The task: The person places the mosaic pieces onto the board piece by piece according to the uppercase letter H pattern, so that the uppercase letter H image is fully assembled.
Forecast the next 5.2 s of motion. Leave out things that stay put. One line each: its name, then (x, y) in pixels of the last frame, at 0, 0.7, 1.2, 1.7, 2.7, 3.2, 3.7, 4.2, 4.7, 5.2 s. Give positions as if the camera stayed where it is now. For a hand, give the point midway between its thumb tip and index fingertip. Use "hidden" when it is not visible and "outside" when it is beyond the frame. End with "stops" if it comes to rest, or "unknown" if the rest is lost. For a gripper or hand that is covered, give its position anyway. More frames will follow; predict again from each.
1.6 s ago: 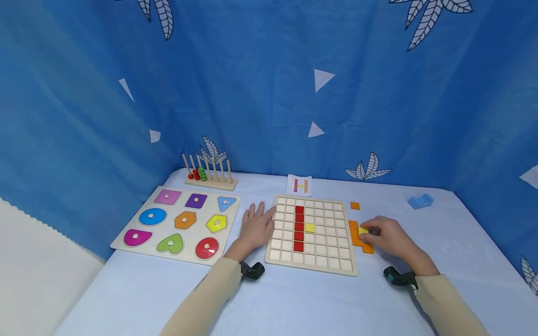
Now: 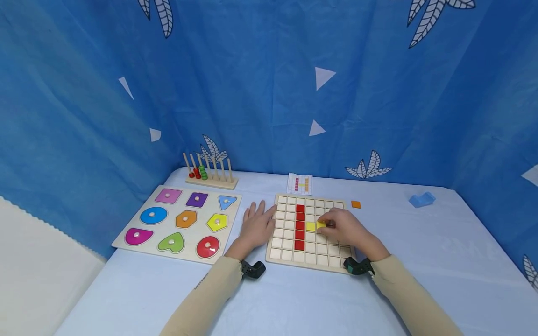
right hand: (318, 229) (318, 230) (319, 231) (320, 229) (321, 229) (329, 225) (349, 226) (357, 226) (360, 219) (357, 208)

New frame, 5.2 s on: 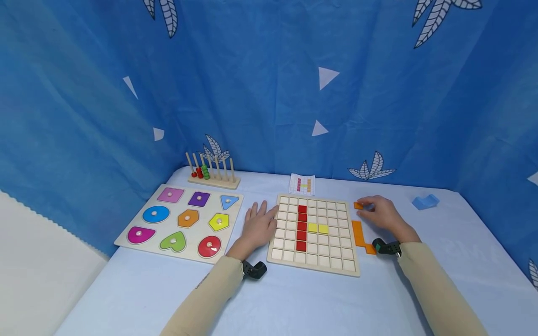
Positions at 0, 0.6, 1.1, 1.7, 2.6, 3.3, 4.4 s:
orange square mosaic tile: (358, 205) (358, 205) (359, 206) (360, 206) (346, 204) (335, 206) (332, 212)
right hand: (359, 209) (358, 208) (359, 209) (359, 210) (344, 207) (333, 208) (331, 213)

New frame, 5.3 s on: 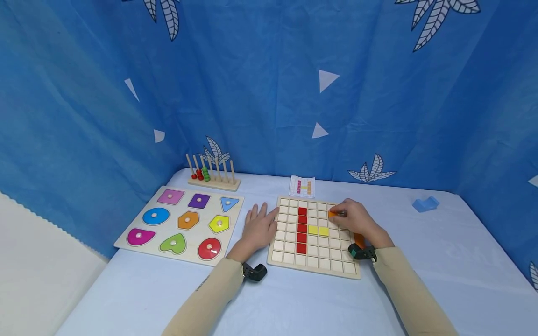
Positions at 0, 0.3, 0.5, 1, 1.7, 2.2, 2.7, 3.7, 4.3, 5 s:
right hand: (331, 216) (332, 216) (332, 215) (333, 215) (334, 215) (340, 214) (353, 223) (355, 225) stops

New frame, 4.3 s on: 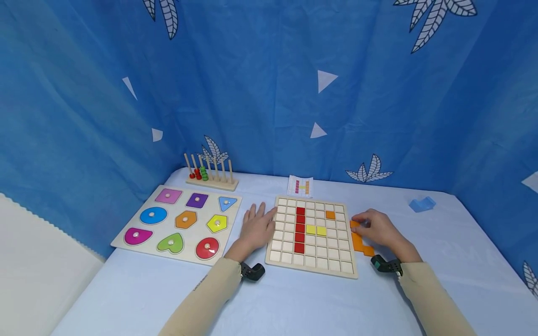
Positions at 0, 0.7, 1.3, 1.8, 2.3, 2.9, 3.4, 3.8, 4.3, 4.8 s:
orange square mosaic tile: (354, 224) (354, 225) (354, 224) (355, 224) (356, 224) (353, 222) (340, 219) (334, 220) stops
right hand: (353, 228) (354, 227) (354, 227) (354, 228) (356, 227) (351, 226) (337, 223) (333, 221) stops

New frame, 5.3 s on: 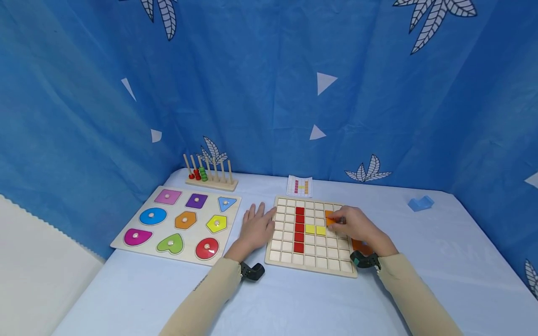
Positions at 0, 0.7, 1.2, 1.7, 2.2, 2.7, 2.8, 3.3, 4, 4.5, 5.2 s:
right hand: (328, 224) (329, 225) (329, 225) (331, 224) (331, 224) (335, 223) (335, 223) (339, 225) (352, 235) stops

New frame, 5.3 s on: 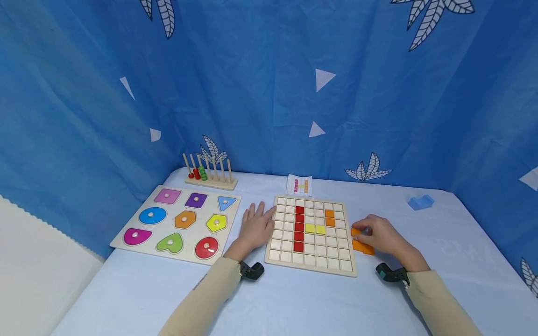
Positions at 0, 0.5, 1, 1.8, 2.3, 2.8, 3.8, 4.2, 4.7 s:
orange square mosaic tile: (355, 232) (356, 232) (355, 233) (357, 231) (358, 230) (357, 230) (350, 228) (342, 225) (336, 226)
right hand: (354, 236) (355, 237) (355, 237) (356, 236) (356, 234) (356, 234) (349, 232) (340, 229) (334, 229)

